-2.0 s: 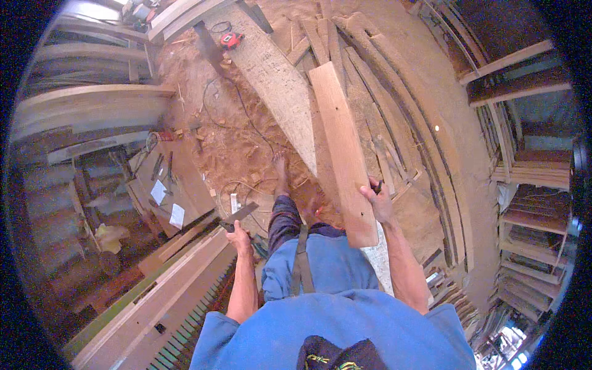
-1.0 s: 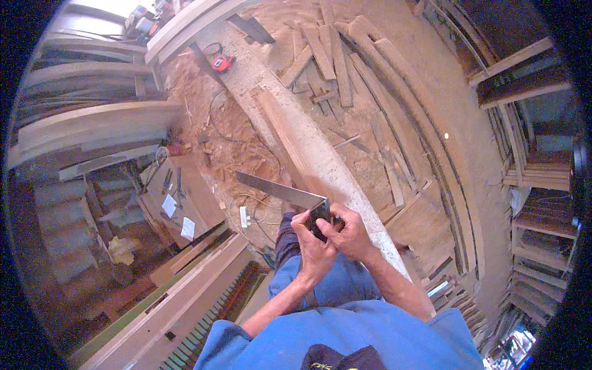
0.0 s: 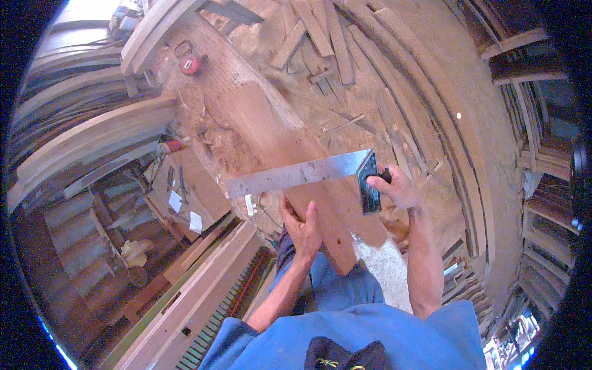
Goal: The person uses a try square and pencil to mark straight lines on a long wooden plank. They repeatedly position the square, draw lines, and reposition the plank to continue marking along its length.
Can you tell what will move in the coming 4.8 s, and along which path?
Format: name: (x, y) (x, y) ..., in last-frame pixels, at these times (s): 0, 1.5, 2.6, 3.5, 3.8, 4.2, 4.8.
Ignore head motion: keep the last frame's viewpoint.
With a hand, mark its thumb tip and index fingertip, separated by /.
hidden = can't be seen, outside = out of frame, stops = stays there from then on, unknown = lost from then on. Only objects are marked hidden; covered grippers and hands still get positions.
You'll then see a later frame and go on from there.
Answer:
short reddish wooden plank: (293, 166) (272, 153) stops
steel try square with black handle: (319, 172) (273, 172) (275, 174) (264, 178) (271, 176) (275, 173) (266, 158)
dark pencil: hidden (326, 167) (327, 168) (262, 144) (280, 127) (304, 112) (333, 157)
left hand: (317, 202)/(283, 194) (334, 191)/(290, 165) (337, 191)/(290, 169) (337, 186)/(296, 166) (338, 185)/(297, 165) (338, 185)/(296, 164) (326, 172)/(283, 149)
right hand: (365, 181)/(364, 181) (310, 170)/(315, 167) (311, 172)/(315, 169) (254, 145)/(264, 143) (268, 132)/(278, 131) (289, 118)/(304, 118) (315, 159)/(320, 156)

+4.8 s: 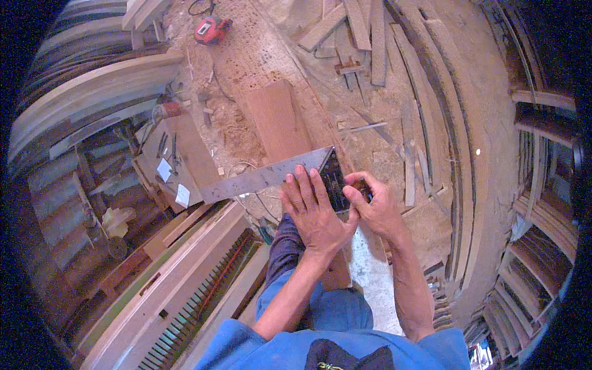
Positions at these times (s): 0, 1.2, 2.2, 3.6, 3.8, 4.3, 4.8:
short reddish wooden plank: (296, 166) (296, 166) (310, 179) (301, 193) stops
steel try square with black handle: (285, 171) (284, 170) (313, 165) (319, 256) stops
dark pencil: (364, 190) (355, 149) (380, 175) (288, 278) (296, 281) (305, 284) (305, 281)
left hand: (350, 201)/(309, 168) (356, 200)/(311, 166) (357, 225)/(336, 187) (296, 250)/(346, 250) (299, 245)/(343, 252) stops
right hand: (344, 189)/(348, 182) (347, 140)/(343, 145) (357, 182)/(364, 169) (292, 266)/(288, 264) (301, 270)/(297, 266) (308, 269)/(303, 268) (308, 269)/(302, 268)

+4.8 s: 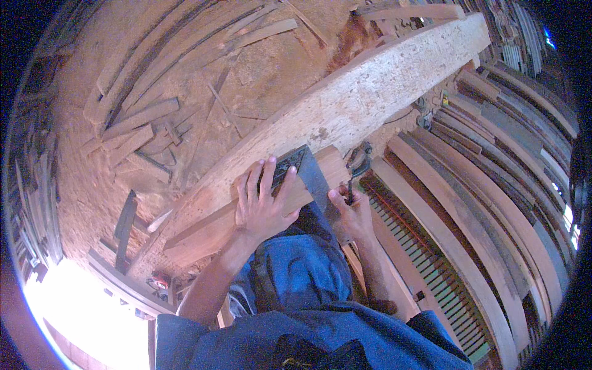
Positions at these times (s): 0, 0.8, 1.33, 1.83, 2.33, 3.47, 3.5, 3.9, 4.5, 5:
short reddish wooden plank: (250, 208) (250, 208) (250, 208) (250, 208) (250, 208) (250, 208) (250, 208) (250, 208) (251, 195) (242, 194)
steel try square with black handle: (314, 179) (316, 181) (315, 182) (320, 177) (327, 171) (330, 173) (330, 171) (332, 171) (381, 153) (300, 167)
dark pencil: (350, 192) (373, 205) (351, 201) (351, 197) (359, 188) (361, 174) (364, 177) (363, 182) (390, 192) (330, 185)
left hand: (293, 211)/(294, 169) (292, 210)/(294, 170) (291, 208)/(293, 170) (299, 204)/(300, 164) (308, 199)/(309, 159) (307, 200)/(309, 158) (307, 198)/(309, 157) (311, 193)/(310, 151) (249, 218)/(242, 189) (269, 204)/(246, 173)
right hand: (330, 192)/(332, 196) (374, 190)/(366, 193) (351, 204)/(351, 201) (336, 194)/(335, 196) (342, 185)/(342, 188) (370, 175)/(360, 170) (371, 179)/(362, 174) (360, 182)/(358, 178) (378, 185)/(370, 187) (319, 187)/(322, 186)

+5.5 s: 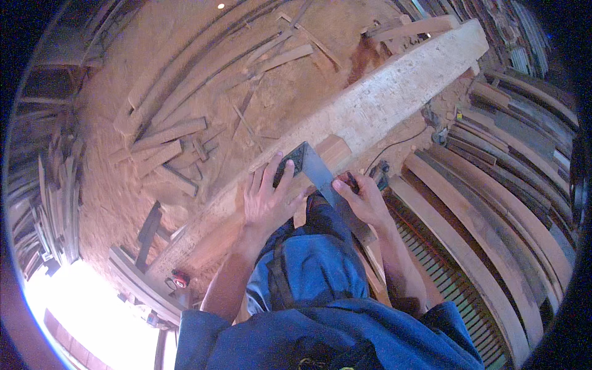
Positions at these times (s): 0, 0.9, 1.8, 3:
steel try square with black handle: (319, 174) (321, 172) (325, 176) (251, 261)
dark pencil: (352, 182) (355, 173) (371, 177) (283, 258)
left hand: (299, 193)/(291, 162) (299, 197)/(297, 163) (297, 197)/(296, 163) (268, 272)/(257, 263)
right hand: (335, 182)/(337, 185) (332, 173)/(335, 178) (370, 172)/(362, 167) (270, 270)/(279, 255)

